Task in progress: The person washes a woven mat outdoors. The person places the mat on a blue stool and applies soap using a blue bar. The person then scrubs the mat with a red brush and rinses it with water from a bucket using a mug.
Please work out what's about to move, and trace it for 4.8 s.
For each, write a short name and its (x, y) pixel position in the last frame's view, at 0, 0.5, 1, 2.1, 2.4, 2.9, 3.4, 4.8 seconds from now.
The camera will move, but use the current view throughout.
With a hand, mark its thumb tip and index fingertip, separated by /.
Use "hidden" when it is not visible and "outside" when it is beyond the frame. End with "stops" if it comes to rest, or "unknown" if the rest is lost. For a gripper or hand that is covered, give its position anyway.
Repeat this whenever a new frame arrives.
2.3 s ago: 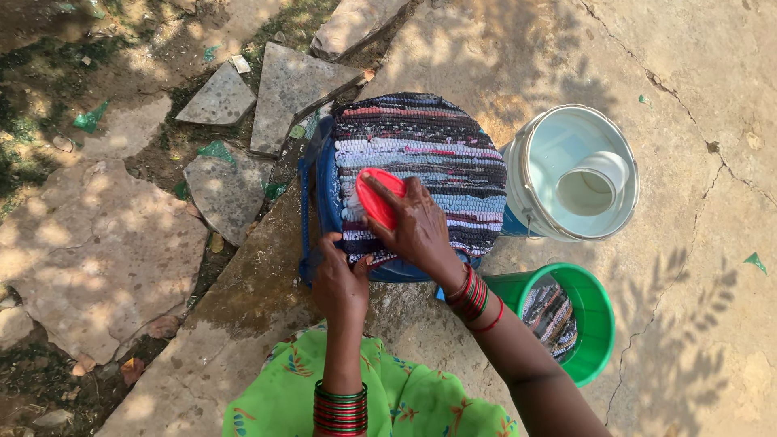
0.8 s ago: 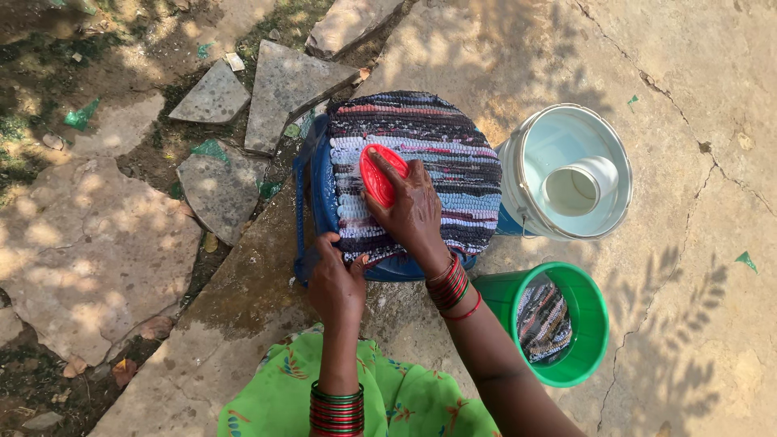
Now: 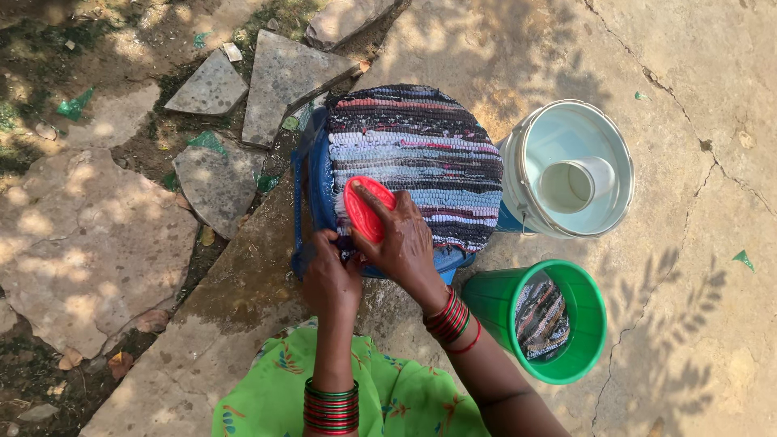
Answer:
red oval scrub brush: (370, 208) (430, 205) (433, 217) (460, 219) (403, 233) (390, 243) (409, 230) (387, 232)
left hand: (355, 250)/(333, 238) (363, 256)/(335, 239) (362, 258)/(334, 242) (358, 261)/(330, 243) (356, 261)/(327, 244) (355, 264)/(329, 244) (358, 264)/(330, 247) (359, 269)/(344, 221)
right hand: (352, 232)/(365, 185) (409, 225)/(424, 183) (411, 233)/(428, 192) (432, 235)/(454, 194) (383, 257)/(398, 212) (372, 268)/(385, 222) (396, 253)/(412, 209) (373, 254)/(387, 207)

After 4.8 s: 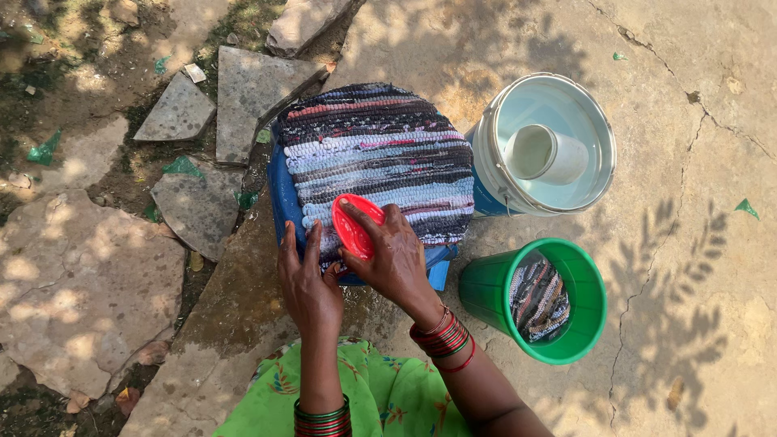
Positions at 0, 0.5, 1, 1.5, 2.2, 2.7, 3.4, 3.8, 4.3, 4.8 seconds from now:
red oval scrub brush: (359, 226) (369, 212) (372, 207) (396, 158) (324, 171) (311, 173) (346, 122) (298, 158) (295, 151) (289, 141)
left hand: (336, 266)/(312, 221) (336, 268)/(321, 224) (331, 252)/(315, 220) (343, 193)/(298, 169) (338, 206)/(296, 177) stops
right hand: (348, 249)/(356, 201) (360, 238)/(369, 187) (360, 232)/(366, 181) (374, 180)/(391, 136) (316, 202)/(310, 154) (309, 197)/(305, 147) (338, 148)/(333, 100) (296, 185)/(290, 137) (293, 185)/(281, 134) (290, 170)/(274, 121)

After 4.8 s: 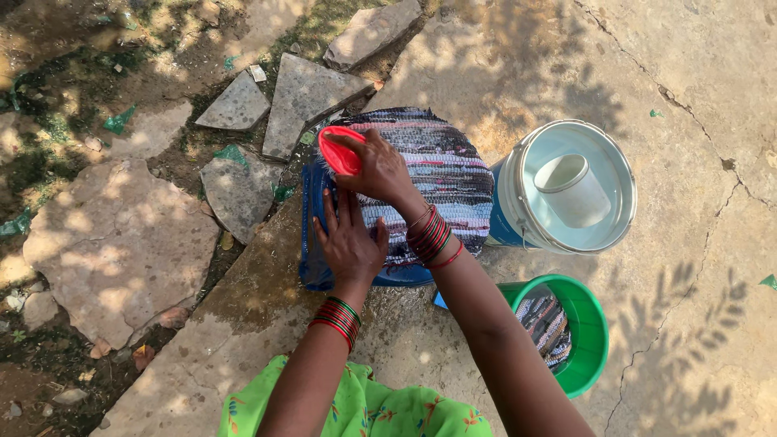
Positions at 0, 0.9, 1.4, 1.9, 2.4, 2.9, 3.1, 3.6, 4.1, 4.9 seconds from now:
red oval scrub brush: (344, 151) (400, 117) (446, 125) (452, 123) (412, 165) (407, 195) (438, 149) (393, 150) (351, 164) (341, 119)
right hand: (340, 176)/(334, 132) (381, 141)/(396, 97) (422, 143)/(445, 102) (427, 145)/(447, 103) (395, 191)/(408, 147) (386, 220)/(399, 174) (419, 168)/(432, 127) (381, 175)/(385, 130) (344, 189)/(343, 144) (327, 144)/(327, 102)

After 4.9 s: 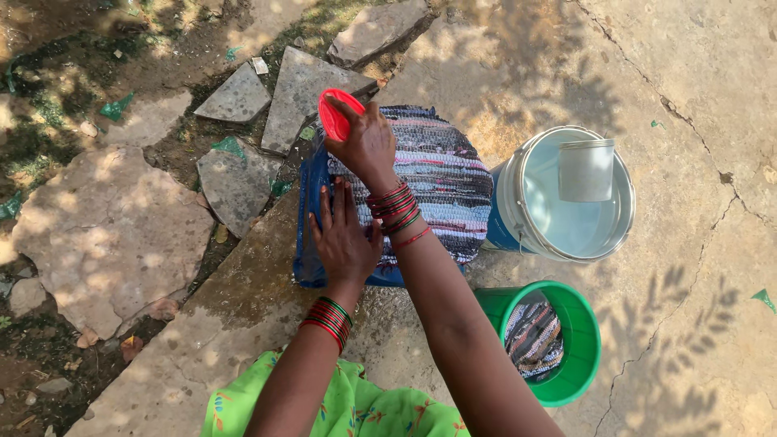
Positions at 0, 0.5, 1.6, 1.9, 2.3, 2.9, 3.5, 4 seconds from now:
red oval scrub brush: (342, 117) (347, 118) (378, 191) (465, 146) (430, 170) (440, 168) (388, 149) (378, 198)
left hand: (377, 221)/(343, 183) (382, 210)/(327, 175) (375, 211)/(331, 181) (381, 210)/(332, 180) (379, 210)/(330, 182) (365, 212)/(330, 181) (360, 210)/(338, 180) (351, 211)/(331, 184)
right hand: (326, 142)/(329, 98) (327, 144)/(336, 97) (367, 215)/(372, 171) (440, 156)/(469, 124) (410, 192)/(428, 155) (422, 190)/(435, 148) (374, 172)/(382, 130) (368, 225)/(368, 181)

